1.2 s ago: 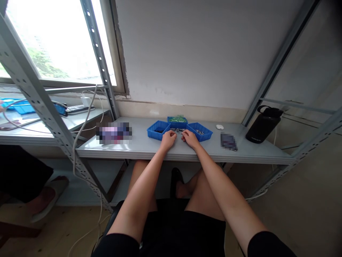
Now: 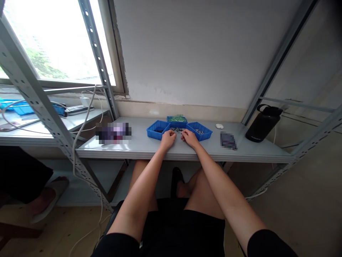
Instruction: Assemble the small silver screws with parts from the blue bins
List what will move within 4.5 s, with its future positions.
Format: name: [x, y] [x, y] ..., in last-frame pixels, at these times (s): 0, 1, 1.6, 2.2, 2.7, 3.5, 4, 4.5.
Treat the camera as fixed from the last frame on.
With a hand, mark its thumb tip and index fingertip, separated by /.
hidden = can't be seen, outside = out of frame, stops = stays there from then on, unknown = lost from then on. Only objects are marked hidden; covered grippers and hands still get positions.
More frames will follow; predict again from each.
left hand: [175, 136]/[176, 136] [176, 135]/[177, 135] [178, 137]/[179, 137] [177, 136]/[179, 135] [178, 136]/[179, 137] [179, 135]/[181, 137] [183, 137]/[184, 137] [183, 137]/[185, 138]

